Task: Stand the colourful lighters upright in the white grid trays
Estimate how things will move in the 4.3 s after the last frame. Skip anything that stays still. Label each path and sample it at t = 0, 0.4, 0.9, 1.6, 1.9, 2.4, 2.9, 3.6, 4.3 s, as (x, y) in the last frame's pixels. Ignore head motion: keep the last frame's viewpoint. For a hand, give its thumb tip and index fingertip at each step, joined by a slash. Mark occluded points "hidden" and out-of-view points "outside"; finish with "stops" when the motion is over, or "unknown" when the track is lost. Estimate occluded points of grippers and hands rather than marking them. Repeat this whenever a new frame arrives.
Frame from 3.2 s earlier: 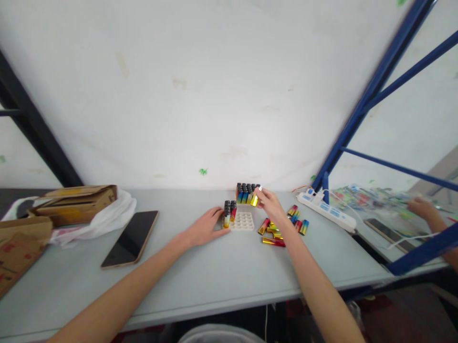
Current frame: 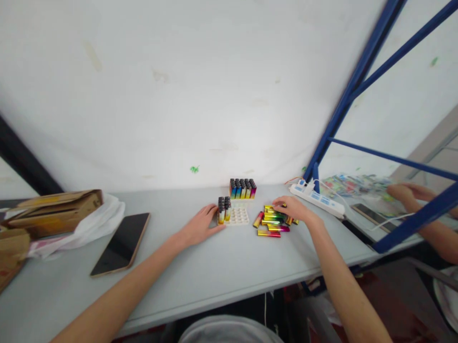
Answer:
blue-gold lighter: hidden (275, 200) (257, 191) (244, 195) (243, 197) (248, 203) (246, 205) (237, 212) (225, 221)
right hand: (274, 207)/(272, 207) (275, 202)/(275, 203) (259, 175)/(253, 188) (242, 191)/(238, 200) (238, 194)/(242, 206) (238, 200)/(245, 210) (234, 203)/(241, 212) (230, 210)/(243, 219) (241, 205)/(245, 209)

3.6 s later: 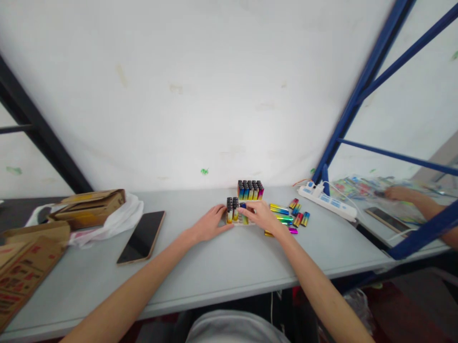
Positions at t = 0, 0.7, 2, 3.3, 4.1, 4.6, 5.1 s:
blue-gold lighter: (244, 212) (232, 220) stops
right hand: (238, 210)/(250, 219) (248, 205)/(253, 210) unknown

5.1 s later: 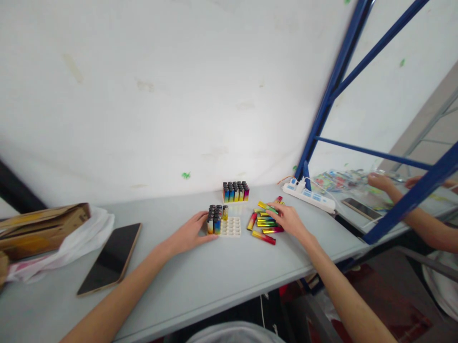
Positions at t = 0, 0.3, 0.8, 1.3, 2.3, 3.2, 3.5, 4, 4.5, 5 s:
green-gold lighter: (268, 208) (249, 194) (237, 202) (237, 205) (228, 217) stops
red-gold lighter: (252, 221) (252, 221) (252, 221) (252, 221) (252, 221) (252, 221) (250, 221) (241, 201) (245, 206) (244, 208)
right hand: (267, 210)/(264, 207) (247, 188)/(246, 192) (229, 199)/(237, 209) (229, 201)/(237, 212) (227, 214)/(235, 221) (252, 209)/(256, 209) (246, 217)/(249, 211) (236, 196)/(237, 202) (237, 202)/(244, 213) (236, 205)/(244, 214)

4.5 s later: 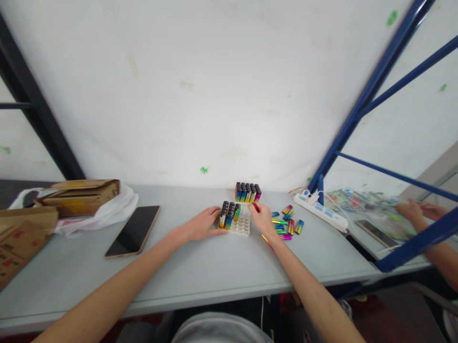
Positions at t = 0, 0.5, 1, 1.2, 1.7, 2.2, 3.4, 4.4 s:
red-gold lighter: (256, 208) (255, 209) (249, 206) (243, 218) (237, 217) stops
red-gold lighter: (270, 244) (270, 244) (270, 244) (270, 244) (272, 244) (273, 245) (253, 199) (250, 208)
right hand: (248, 203)/(254, 214) (247, 205)/(253, 216) (244, 205)/(246, 214) (240, 211)/(246, 220) (236, 217)/(240, 219) (267, 238)/(269, 238) (248, 193)/(250, 205) (247, 200)/(247, 209)

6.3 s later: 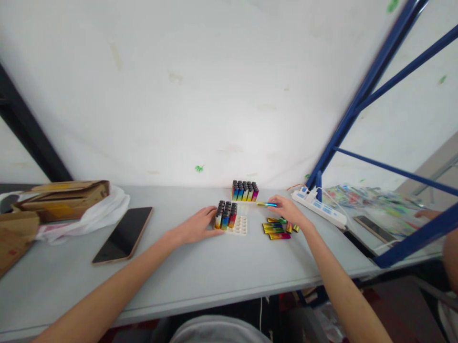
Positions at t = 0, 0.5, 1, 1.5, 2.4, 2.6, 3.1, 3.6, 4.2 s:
blue-gold lighter: (268, 204) (251, 200) (247, 211) (248, 211) (236, 227) (234, 225) stops
red-gold lighter: (285, 208) (285, 208) (285, 208) (285, 208) (285, 208) (285, 208) (285, 208) (277, 206) (269, 205)
right hand: (267, 208)/(268, 205) (251, 192)/(248, 196) (246, 197)/(248, 216) (246, 199)/(248, 216) (237, 218)/(238, 219) (235, 222)/(236, 220) (230, 223)/(235, 226) (273, 207)/(275, 200) (263, 212)/(261, 207)

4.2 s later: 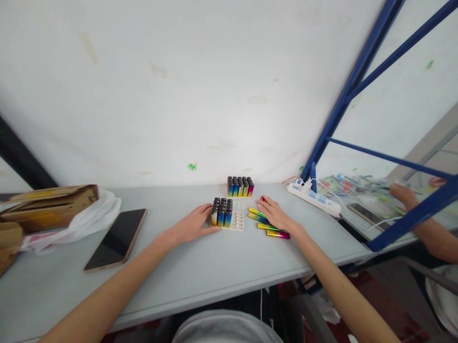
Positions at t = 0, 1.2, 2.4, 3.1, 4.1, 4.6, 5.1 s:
magenta-gold lighter: (278, 234) (275, 229) (244, 198) (244, 202) (231, 208) stops
right hand: (259, 206)/(257, 202) (284, 229)/(281, 224) (236, 195)/(240, 205) (236, 197)/(244, 209) (229, 208)/(234, 212) (247, 196)/(245, 195) unknown

